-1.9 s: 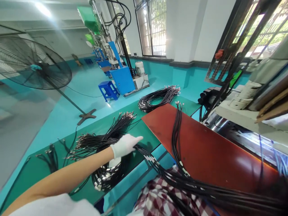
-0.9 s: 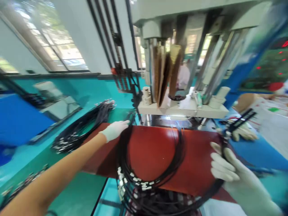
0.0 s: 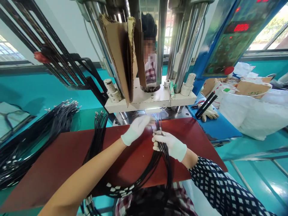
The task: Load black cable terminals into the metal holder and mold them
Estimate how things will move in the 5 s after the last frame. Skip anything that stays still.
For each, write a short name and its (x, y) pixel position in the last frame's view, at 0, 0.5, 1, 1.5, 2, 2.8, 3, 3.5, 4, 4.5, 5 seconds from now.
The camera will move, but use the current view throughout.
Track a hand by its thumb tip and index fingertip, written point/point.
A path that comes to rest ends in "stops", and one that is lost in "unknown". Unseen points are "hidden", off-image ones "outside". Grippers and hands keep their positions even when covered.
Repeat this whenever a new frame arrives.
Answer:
bundle of black cables with metal terminals: (101, 212) (104, 211) (102, 213) outside outside outside outside outside outside stops
long metal holder bar: hidden hidden (129, 130) (148, 135) (150, 134) (148, 137) (149, 135) (149, 135) (147, 136) stops
left hand: (151, 119)/(156, 122) (148, 121)/(146, 120) (125, 136)/(123, 138) (149, 129)/(152, 142) (151, 135)/(148, 142) (148, 135)/(150, 145) (151, 137)/(149, 145) (150, 136)/(149, 145) (147, 135)/(148, 144) stops
right hand: (154, 136)/(154, 135) (155, 139)/(151, 138) (156, 139)/(155, 142) (147, 153)/(149, 158) (148, 155)/(149, 157) (148, 151)/(151, 155) (148, 151)/(152, 154) (152, 146)/(153, 150) (164, 140)/(159, 144) (156, 139)/(153, 145) (149, 147)/(151, 151)

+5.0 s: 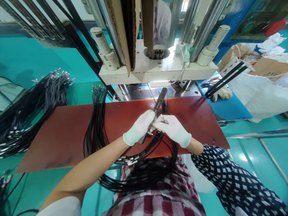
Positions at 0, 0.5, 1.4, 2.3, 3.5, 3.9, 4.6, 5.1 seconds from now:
bundle of black cables with metal terminals: (119, 185) (119, 187) (119, 186) (120, 185) (119, 185) (117, 187) (120, 190) (114, 186)
long metal holder bar: (154, 114) (153, 114) (157, 115) (158, 122) (159, 123) (158, 123) (151, 121) (153, 123)
left hand: (154, 113)/(152, 122) (155, 111)/(154, 121) (158, 116)/(155, 125) (160, 121)/(156, 129) (161, 126)/(155, 131) (160, 124)/(156, 131) (150, 120)/(151, 129) (157, 122)/(152, 131)
right hand: (155, 124)/(158, 128) (166, 119)/(161, 122) (176, 110)/(167, 117) (164, 125)/(168, 132) (166, 124)/(171, 135) (197, 114)/(187, 112) (194, 123)/(189, 122) (169, 124)/(170, 128)

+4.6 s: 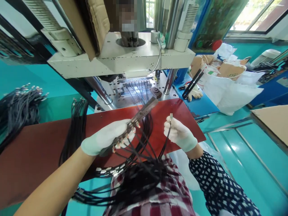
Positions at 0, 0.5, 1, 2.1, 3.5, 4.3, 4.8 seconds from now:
bundle of black cables with metal terminals: (99, 199) (92, 197) (92, 194) (95, 193) (95, 192) (93, 191) (91, 191)
long metal holder bar: (130, 125) (133, 127) (136, 127) (133, 126) (133, 128) stops
left hand: (129, 124)/(132, 133) (135, 126)/(133, 135) (138, 130)/(131, 134) (136, 126)/(131, 133) (135, 129)/(130, 135) stops
right hand: (168, 121)/(166, 122) (148, 126)/(150, 130) (147, 126)/(150, 130) (157, 117)/(157, 118) (151, 121)/(151, 124) (146, 126)/(147, 125) (145, 126)/(147, 130)

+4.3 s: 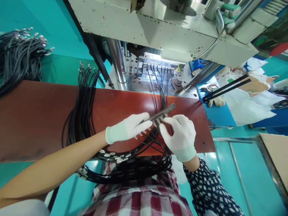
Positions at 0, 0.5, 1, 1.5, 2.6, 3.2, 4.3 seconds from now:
bundle of black cables with metal terminals: (99, 178) (97, 177) (98, 178) (96, 177) (94, 180) (92, 180) (103, 176)
long metal holder bar: (149, 121) (149, 122) (148, 122) (148, 122) (148, 123) (147, 123) (185, 121)
left hand: (152, 122)/(144, 127) (152, 123)/(144, 127) (152, 121)/(143, 128) (153, 121)/(144, 128) (152, 121)/(144, 129) (151, 121)/(144, 128) (165, 85)/(160, 93)
right hand: (163, 122)/(165, 121) (162, 122)/(163, 126) (157, 133)/(157, 135) (160, 125)/(161, 131) (150, 131)/(152, 138) (141, 138)/(143, 141) (202, 129)/(198, 126)

